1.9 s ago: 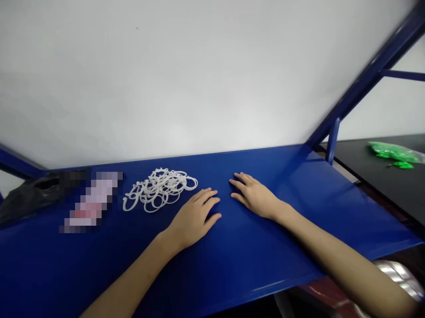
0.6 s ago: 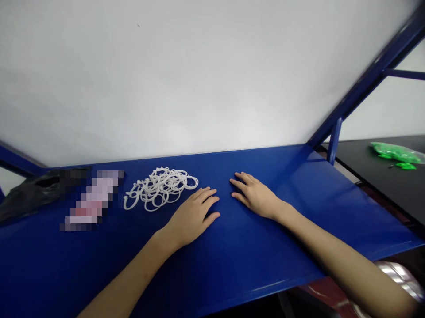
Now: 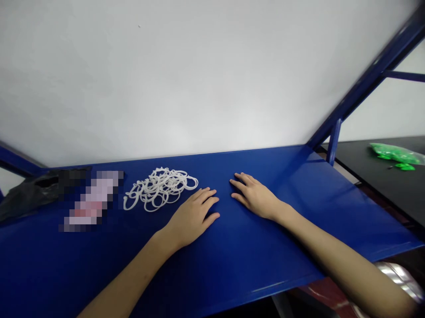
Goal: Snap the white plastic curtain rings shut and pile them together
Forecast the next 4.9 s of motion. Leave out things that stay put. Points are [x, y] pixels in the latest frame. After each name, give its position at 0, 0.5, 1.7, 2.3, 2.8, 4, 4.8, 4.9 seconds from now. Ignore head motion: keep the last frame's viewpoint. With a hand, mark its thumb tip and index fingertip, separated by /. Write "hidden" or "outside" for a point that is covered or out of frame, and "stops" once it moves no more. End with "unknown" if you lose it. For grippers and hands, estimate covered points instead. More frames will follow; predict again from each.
left hand: [217, 213]/[220, 200] [217, 213]/[220, 200] [217, 213]/[219, 200] [217, 213]/[220, 200] [196, 189]/[198, 183] [216, 208]/[218, 209] [215, 208]/[219, 208] [216, 209]/[224, 208]
right hand: [232, 195]/[230, 181] [232, 195]/[230, 180] [232, 195]/[230, 180] [232, 194]/[230, 180] [232, 195]/[229, 181] [223, 212]/[223, 210] [225, 199]/[221, 192] [225, 196]/[222, 191]

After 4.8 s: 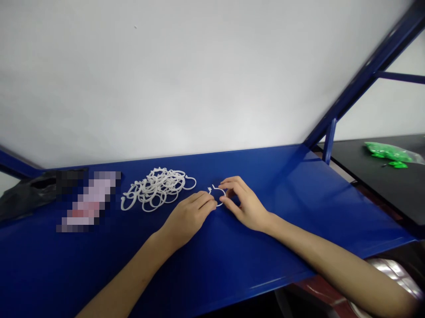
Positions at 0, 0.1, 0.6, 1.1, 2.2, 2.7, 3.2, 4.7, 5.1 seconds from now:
white plastic curtain ring: [218, 196] [220, 197] [217, 201] [219, 202] hidden [263, 173] stops
white plastic curtain ring: [189, 183] [189, 183] [189, 183] [189, 183] [212, 188] [219, 196] [220, 201] hidden [264, 171]
left hand: [212, 207]/[216, 207] [214, 208]/[221, 207] [211, 197]/[212, 201] [210, 198]/[211, 204] [210, 197]/[213, 196] [213, 198]/[212, 190] [214, 199]/[217, 200] [186, 184]/[181, 187] [202, 193]/[199, 196]
right hand: [223, 198]/[218, 191] [222, 195]/[220, 190] [221, 200]/[222, 203] [220, 201]/[222, 206] [247, 169]/[245, 169] [224, 192]/[224, 195] [222, 201]/[219, 202] [241, 176]/[241, 170] [220, 204]/[216, 196]

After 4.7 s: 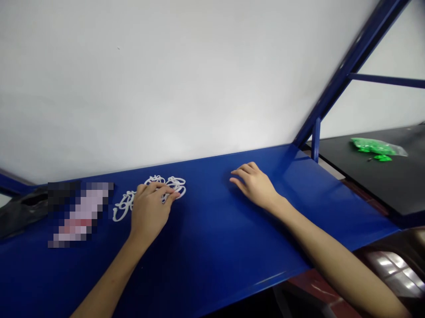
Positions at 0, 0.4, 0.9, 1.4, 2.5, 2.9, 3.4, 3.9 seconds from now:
white plastic curtain ring: hidden [189, 198] [211, 203] [206, 212] [252, 172] stops
white plastic curtain ring: hidden [187, 190] [188, 197] [188, 197] [194, 197] [210, 201] [209, 205] [208, 214]
left hand: [177, 191]/[173, 193] [192, 199]/[189, 202] [204, 206]/[202, 202] [200, 210]/[206, 218] [195, 202]/[195, 204] [208, 211]/[211, 213] [205, 203]/[206, 206] [204, 211]/[203, 220]
right hand: [231, 179]/[231, 174] [210, 208]/[207, 200] [213, 200]/[213, 197] [213, 212]/[210, 219] [253, 166]/[254, 162] [215, 198]/[217, 196] [213, 206]/[214, 205] [215, 216]/[212, 219]

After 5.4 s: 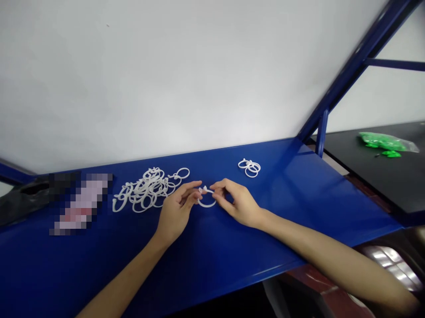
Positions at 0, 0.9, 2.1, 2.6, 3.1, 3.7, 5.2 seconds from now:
white plastic curtain ring: [207, 197] [214, 189] [248, 164] [248, 164] [248, 164] hidden hidden
white plastic curtain ring: [183, 173] [183, 173] [209, 189] [206, 198] [208, 198] [247, 165] [234, 172]
white plastic curtain ring: hidden hidden [178, 183] [178, 183] [178, 183] [178, 184] [206, 202]
left hand: [201, 191]/[201, 185] [203, 193]/[205, 185] [201, 197]/[210, 195] [201, 194]/[202, 196] [202, 198]/[203, 200] [182, 189]/[181, 187] [204, 199]/[206, 203]
right hand: [215, 195]/[211, 190] [216, 186]/[212, 187] [216, 191]/[213, 180] [211, 200]/[210, 202] [214, 195]/[208, 200] [249, 161]/[246, 162] [213, 203]/[205, 204]

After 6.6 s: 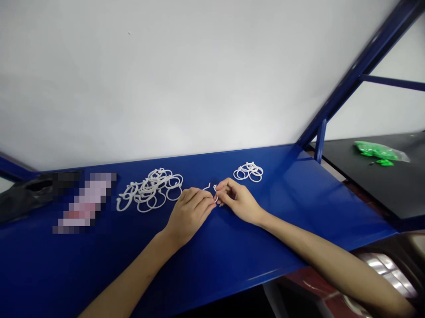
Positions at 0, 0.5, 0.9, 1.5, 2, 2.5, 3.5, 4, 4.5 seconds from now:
white plastic curtain ring: [210, 193] [212, 194] [212, 204] [212, 205] [252, 170] [248, 182] stops
white plastic curtain ring: hidden hidden hidden hidden hidden [185, 186] [213, 197] [213, 199] [210, 205]
white plastic curtain ring: hidden hidden hidden hidden hidden hidden [209, 201] [207, 203] [201, 197]
left hand: [214, 202]/[214, 203] [206, 193]/[204, 188] [206, 197]/[208, 203] [210, 201]/[212, 205] [180, 191]/[182, 184] [182, 182]/[184, 179] [211, 202]/[210, 184] [203, 198]/[207, 199] [201, 190]/[200, 190]
right hand: [216, 193]/[216, 190] [215, 196]/[216, 191] [216, 200]/[216, 205] [218, 205]/[213, 207] [254, 167]/[250, 167] [241, 170]/[238, 169] [216, 195]/[215, 193] [216, 196]/[214, 193] [218, 202]/[213, 201]

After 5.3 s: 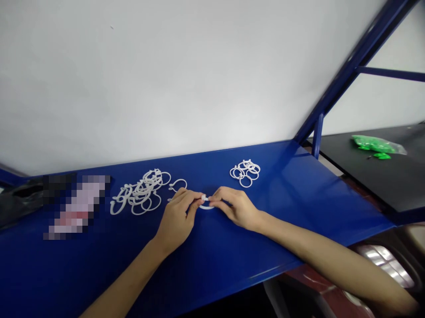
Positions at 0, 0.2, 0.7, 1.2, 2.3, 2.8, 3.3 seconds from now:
white plastic curtain ring: [207, 201] [206, 206] [245, 170] [247, 170] hidden hidden hidden
white plastic curtain ring: [173, 199] [173, 199] [181, 200] [188, 203] [205, 201] [210, 203] [214, 198]
left hand: [201, 198]/[204, 201] [200, 202]/[204, 208] [176, 196]/[192, 190] [185, 193]/[186, 195] [200, 196]/[203, 192] [205, 197]/[208, 204] [203, 198]/[205, 200]
right hand: [213, 203]/[211, 205] [215, 208]/[209, 210] [246, 165]/[241, 167] [246, 162]/[240, 163] [212, 195]/[211, 198] [213, 198]/[213, 202] [217, 193]/[212, 194]

